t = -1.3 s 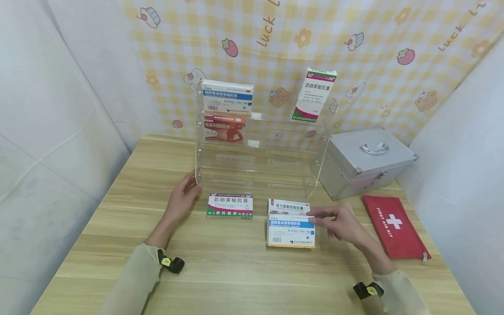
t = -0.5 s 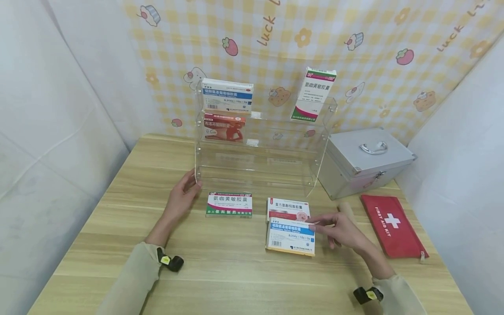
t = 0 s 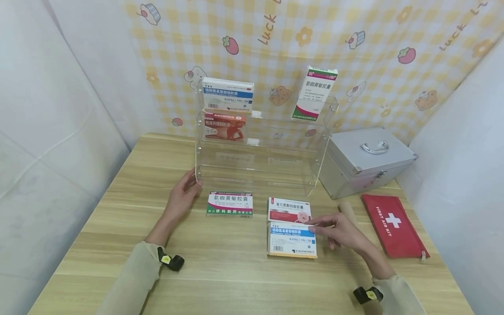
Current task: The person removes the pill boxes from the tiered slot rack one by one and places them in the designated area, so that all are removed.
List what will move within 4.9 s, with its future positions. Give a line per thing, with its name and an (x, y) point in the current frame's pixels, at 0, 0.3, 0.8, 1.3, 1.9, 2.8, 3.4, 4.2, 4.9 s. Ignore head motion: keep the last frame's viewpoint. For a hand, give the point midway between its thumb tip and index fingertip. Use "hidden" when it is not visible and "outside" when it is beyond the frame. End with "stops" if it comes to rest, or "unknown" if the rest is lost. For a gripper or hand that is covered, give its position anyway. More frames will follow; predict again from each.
right hand: (308, 229) (310, 230) (309, 231) (309, 232) (310, 232) (302, 161) (261, 119) (239, 116) (236, 119)

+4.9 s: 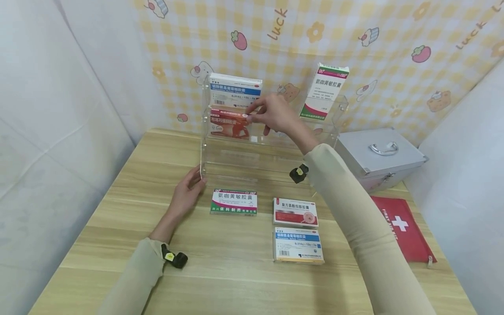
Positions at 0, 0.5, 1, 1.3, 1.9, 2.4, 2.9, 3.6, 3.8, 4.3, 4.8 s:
red pill box: (230, 124) (231, 125) (234, 126) (237, 127) (235, 126) (237, 119) (241, 114) (246, 103) (246, 106) (243, 132) (243, 167)
right hand: (243, 116) (244, 117) (247, 118) (247, 118) (249, 118) (254, 114) (261, 109) (268, 98) (269, 101) (267, 125) (264, 158)

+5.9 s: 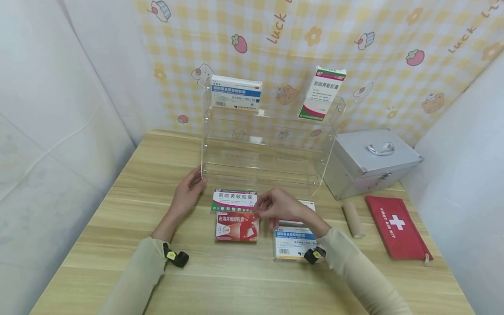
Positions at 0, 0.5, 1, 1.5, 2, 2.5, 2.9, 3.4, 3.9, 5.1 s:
right hand: (253, 216) (250, 221) (249, 221) (253, 219) (278, 188) (313, 131) (324, 110) (342, 87) (354, 72) (338, 76)

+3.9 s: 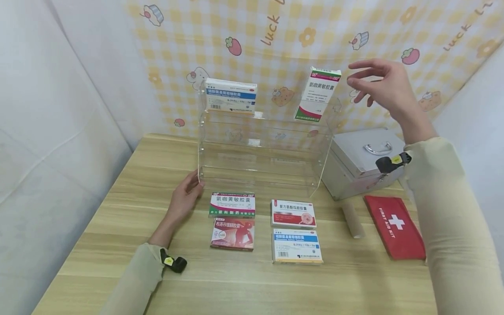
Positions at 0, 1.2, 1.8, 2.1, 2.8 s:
tall white, green and pink pill box: (317, 95) (318, 95) (322, 84) (331, 73) (337, 87)
right hand: (349, 73) (332, 76) (340, 64) (353, 52) (362, 64)

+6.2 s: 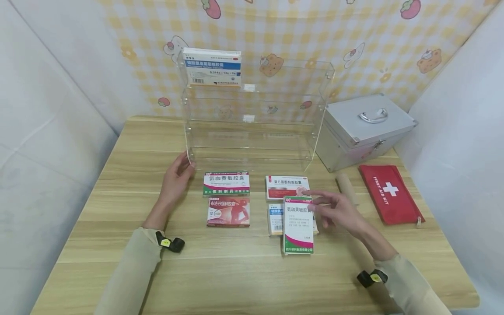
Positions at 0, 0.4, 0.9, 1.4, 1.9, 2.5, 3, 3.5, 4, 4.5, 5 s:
right hand: (307, 202) (304, 198) (301, 199) (304, 195) (299, 180) (276, 129) (250, 84) (237, 57) (234, 53) (231, 57) (231, 58)

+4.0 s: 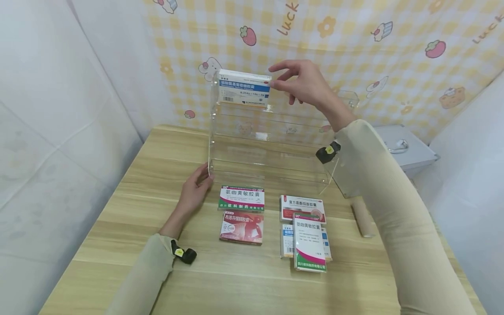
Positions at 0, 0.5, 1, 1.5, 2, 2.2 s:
white and blue pill box: (244, 88) (245, 88) (244, 88) (245, 88) (248, 78) (253, 69)
right hand: (267, 76) (263, 79) (263, 80) (263, 79) (269, 66) (274, 59)

